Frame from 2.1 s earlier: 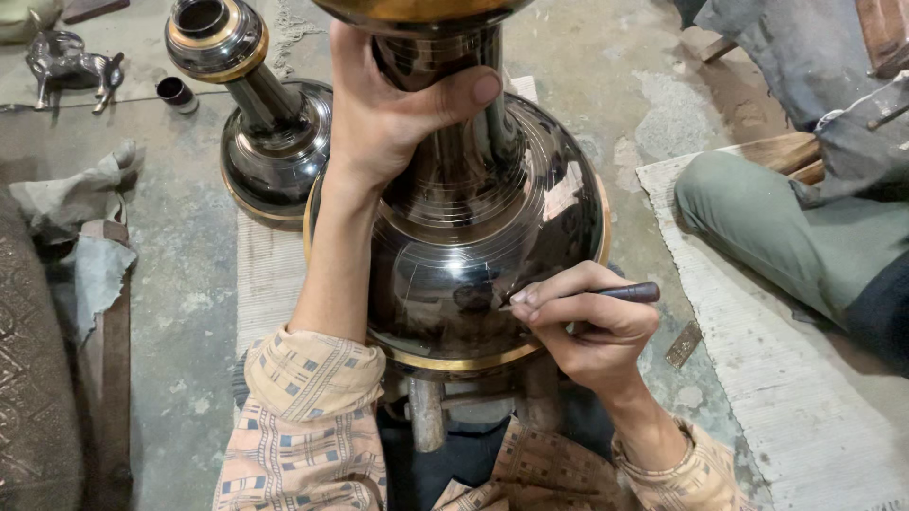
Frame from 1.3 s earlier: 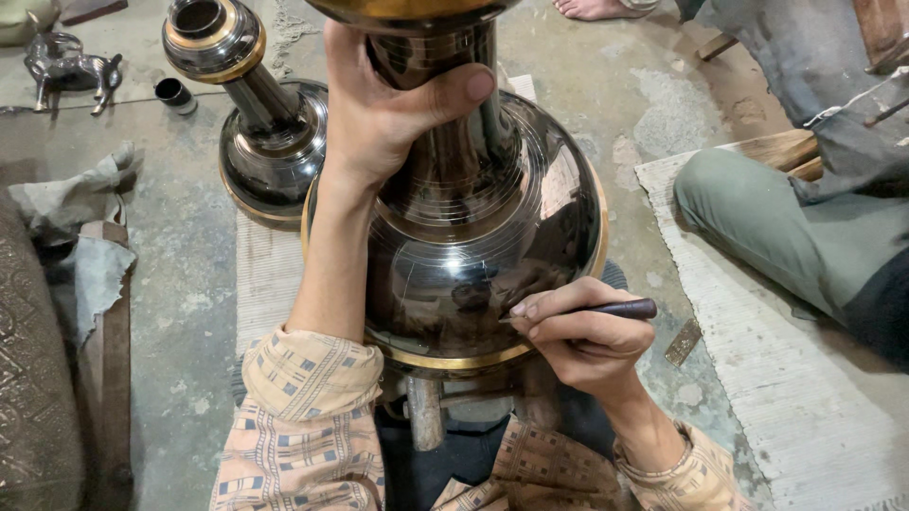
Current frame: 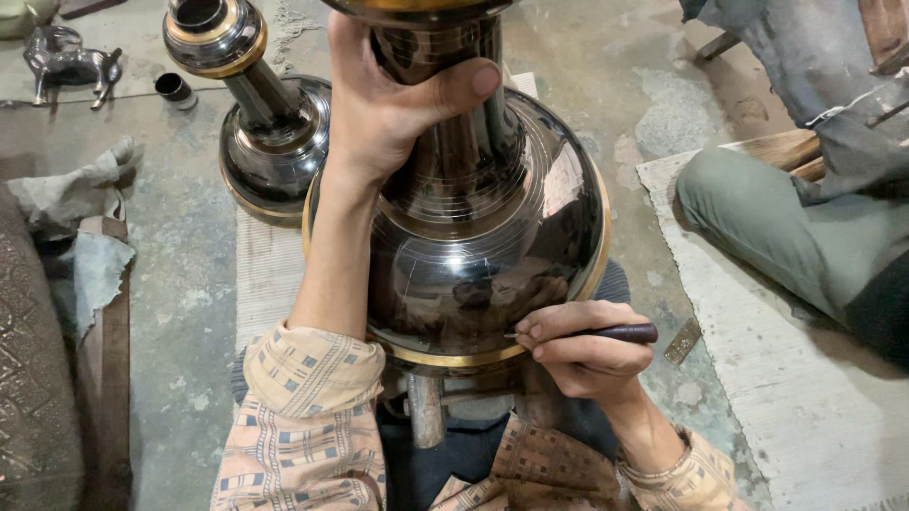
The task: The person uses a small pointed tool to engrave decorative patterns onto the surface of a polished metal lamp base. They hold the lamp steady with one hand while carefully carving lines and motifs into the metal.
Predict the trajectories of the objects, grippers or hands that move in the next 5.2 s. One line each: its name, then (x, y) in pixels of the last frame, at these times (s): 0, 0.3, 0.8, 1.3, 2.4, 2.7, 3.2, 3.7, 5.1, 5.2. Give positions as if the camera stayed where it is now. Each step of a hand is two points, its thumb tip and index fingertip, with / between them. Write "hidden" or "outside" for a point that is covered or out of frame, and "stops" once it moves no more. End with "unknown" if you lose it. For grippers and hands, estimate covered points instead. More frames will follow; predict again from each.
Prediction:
dark-handled pointed engraving tool: (585, 334) (585, 335) (621, 296) (581, 250) (580, 254) (580, 255) (580, 257) (580, 264) (584, 289) (584, 292)
left hand: (484, 94)/(455, 24) (504, 82)/(458, 6) (504, 115)/(465, 8) (492, 122)/(433, 15) (490, 114)/(438, 13) (487, 115)/(424, 9) (488, 113)/(430, 7) (483, 117)/(425, 1) (482, 113)/outside (482, 110)/outside
right hand: (524, 336)/(538, 350) (523, 336)/(539, 350) (561, 305)/(580, 315) (516, 265)/(531, 269) (514, 262)/(527, 268) (514, 267)/(527, 271) (515, 264)/(528, 271) (517, 272)/(527, 279) (521, 296)/(534, 307) (520, 300)/(536, 310)

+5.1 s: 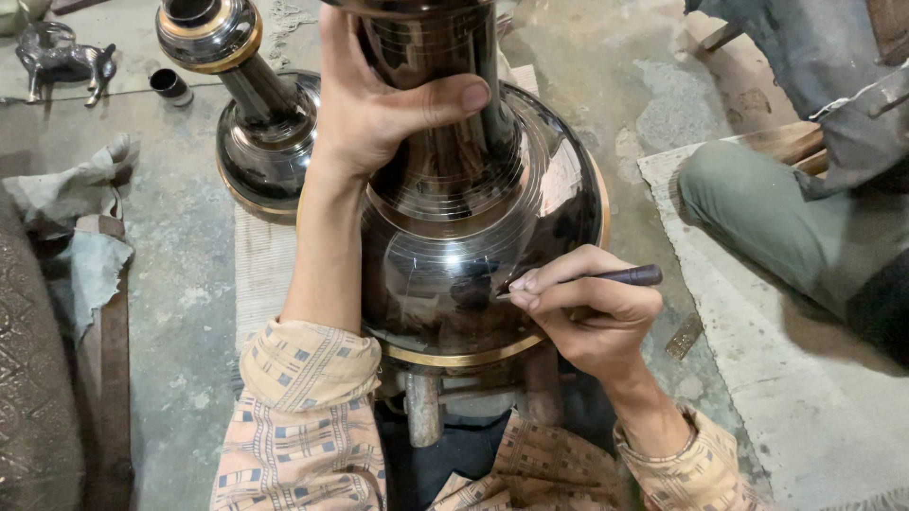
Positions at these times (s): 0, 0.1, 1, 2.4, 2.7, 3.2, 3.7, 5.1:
dark-handled pointed engraving tool: (582, 284) (582, 287) (583, 320) (581, 253) (577, 247) (575, 247) (573, 248) (575, 259)
left hand: (477, 106)/outside (477, 103)/outside (473, 104)/outside (484, 113)/(456, 19) (488, 103)/(451, 32) (486, 103)/(447, 20) (474, 108)/(434, 25) (474, 104)/(428, 29)
right hand: (519, 292)/(532, 302) (518, 295)/(534, 306) (523, 329)/(536, 340) (516, 263)/(530, 269) (510, 259)/(523, 262) (509, 259)/(522, 263) (507, 257)/(520, 263) (508, 271)/(522, 277)

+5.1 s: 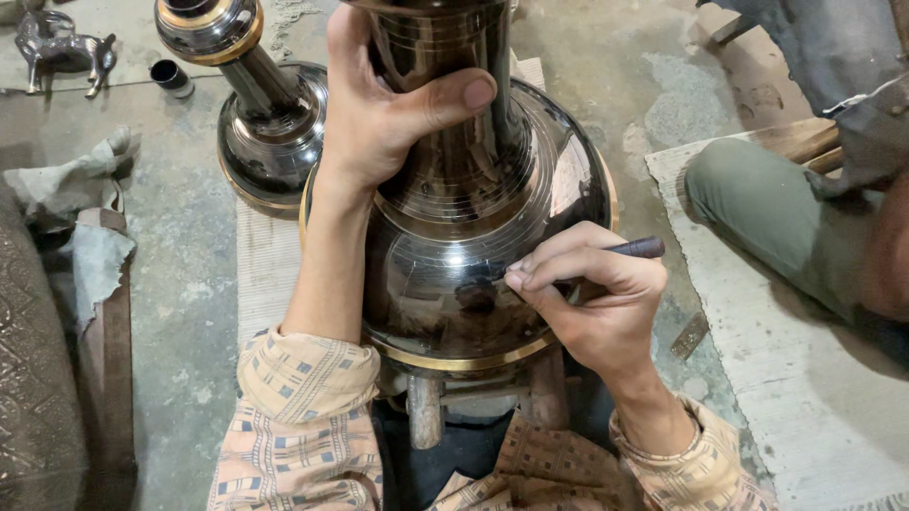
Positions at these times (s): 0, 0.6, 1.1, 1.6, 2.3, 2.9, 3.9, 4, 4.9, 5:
dark-handled pointed engraving tool: (584, 261) (583, 278) (587, 298) (587, 313) (586, 329) (613, 314) (578, 245) (577, 247) stops
left hand: (482, 100)/(434, 21) (475, 96)/(426, 8) (474, 98)/(426, 5) (472, 92)/outside (470, 93)/(424, 4) (511, 56)/(464, 3) (495, 93)/(447, 11) (491, 99)/(447, 11) (492, 95)/(436, 8) (492, 95)/(436, 5)
right hand: (514, 272)/(528, 279) (515, 290)/(529, 297) (521, 303)/(537, 317) (519, 319)/(538, 333) (525, 334)/(542, 349) (549, 322)/(569, 331) (507, 258)/(522, 262) (507, 261)/(521, 265) (507, 263)/(520, 267) (507, 268)/(520, 275)

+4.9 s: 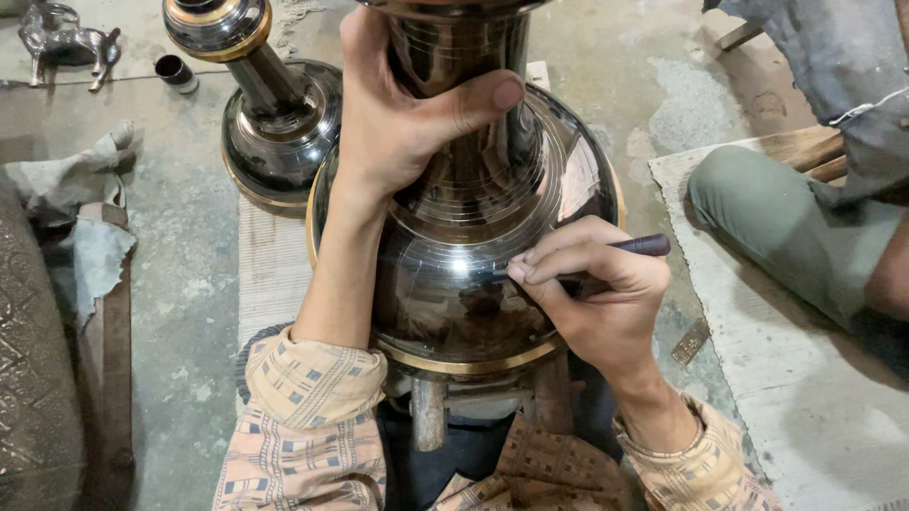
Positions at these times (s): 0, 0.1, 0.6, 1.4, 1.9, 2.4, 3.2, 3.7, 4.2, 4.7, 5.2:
dark-handled pointed engraving tool: (588, 257) (589, 259) (591, 265) (592, 282) (591, 297) (592, 307) (591, 327) (592, 326) (591, 331) (592, 342) (590, 347)
left hand: (510, 100)/(456, 10) (510, 100)/(456, 7) (511, 95)/(456, 11) (508, 97)/(455, 8) (501, 97)/(451, 11) (502, 93)/(461, 15) (502, 89)/(458, 9) (507, 86)/(464, 16) stops
right hand: (518, 267)/(532, 272) (518, 273)/(532, 280) (521, 275)/(535, 284) (523, 288)/(537, 299) (523, 304)/(539, 316) (525, 310)/(542, 324) (527, 329)/(545, 346) (526, 320)/(545, 337) (526, 325)/(548, 340) (527, 341)/(546, 354) (527, 342)/(545, 358)

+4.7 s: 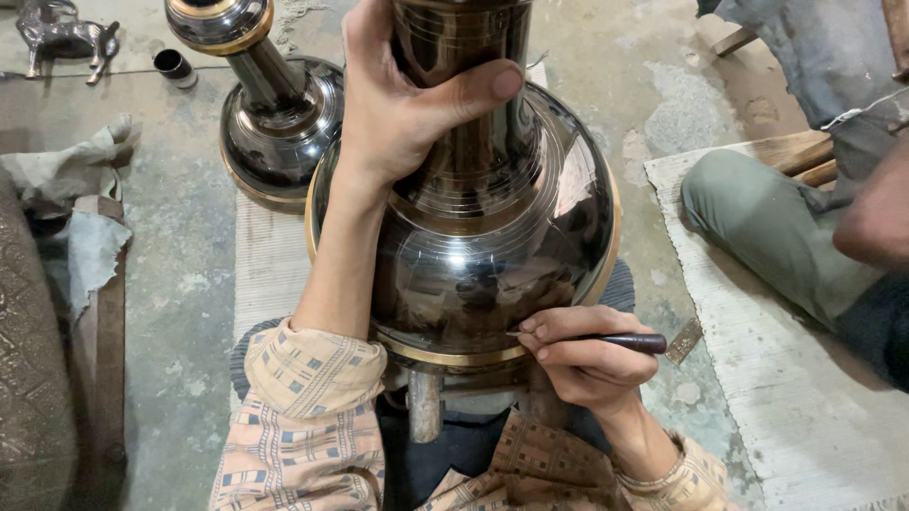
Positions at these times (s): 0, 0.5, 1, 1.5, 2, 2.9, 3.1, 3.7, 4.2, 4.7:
large black metal lamp base with gold trim: (463, 186) (462, 186) (464, 192) (437, 191) (446, 199) (471, 190) (479, 193) (474, 195) stops
dark-handled pointed engraving tool: (589, 338) (587, 343) (671, 282) (624, 321) (630, 360) (597, 257) (598, 260) (592, 259) stops
left hand: (513, 85)/(477, 8) (511, 85)/(471, 11) (508, 92)/(482, 17) (441, 108)/outside (497, 89)/(475, 13) (543, 99)/(513, 19) (553, 111)/(518, 21) (545, 114)/(512, 27) (544, 104)/(510, 11) (543, 100)/(504, 13)
right hand: (525, 336)/(543, 349) (524, 338)/(542, 353) (633, 260)/(637, 240) (587, 299)/(577, 276) (576, 348)/(574, 330) (526, 276)/(536, 241) (526, 270)/(530, 254) (522, 268)/(530, 272) stops

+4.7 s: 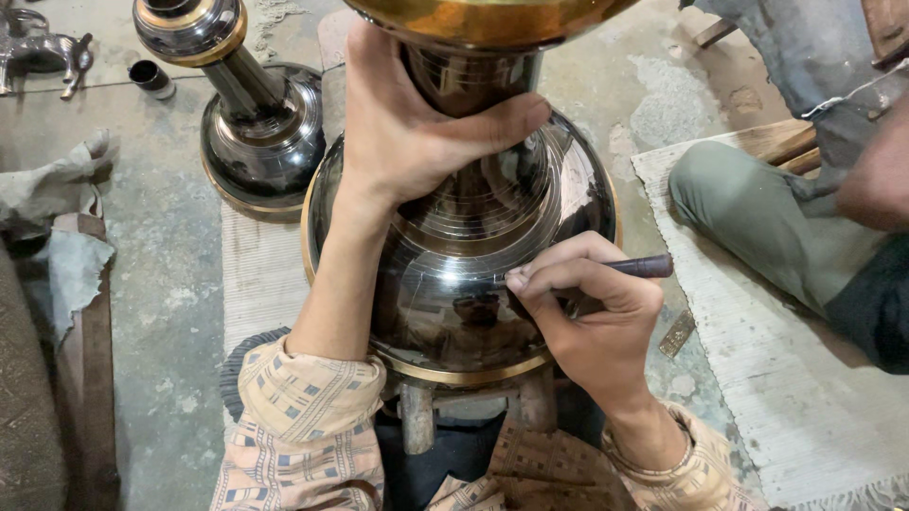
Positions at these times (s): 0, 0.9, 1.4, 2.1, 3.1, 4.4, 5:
large black metal lamp base with gold trim: (464, 207) (461, 203) (460, 199) (460, 194) (460, 188) stops
dark-handled pointed engraving tool: (589, 274) (590, 290) (589, 292) (590, 300) (586, 311) (581, 346) (583, 339)
left hand: (537, 112)/(495, 23) (531, 106)/(474, 6) (537, 106)/outside (514, 191)/(383, 86) (507, 183)/(384, 82) (507, 176)/(381, 78) (542, 126)/(386, 9)
right hand: (518, 278)/(527, 285) (519, 293)/(530, 307) (518, 292)/(529, 304) (520, 299)/(532, 315) (518, 307)/(530, 326) (521, 338)/(532, 352) (521, 337)/(537, 354)

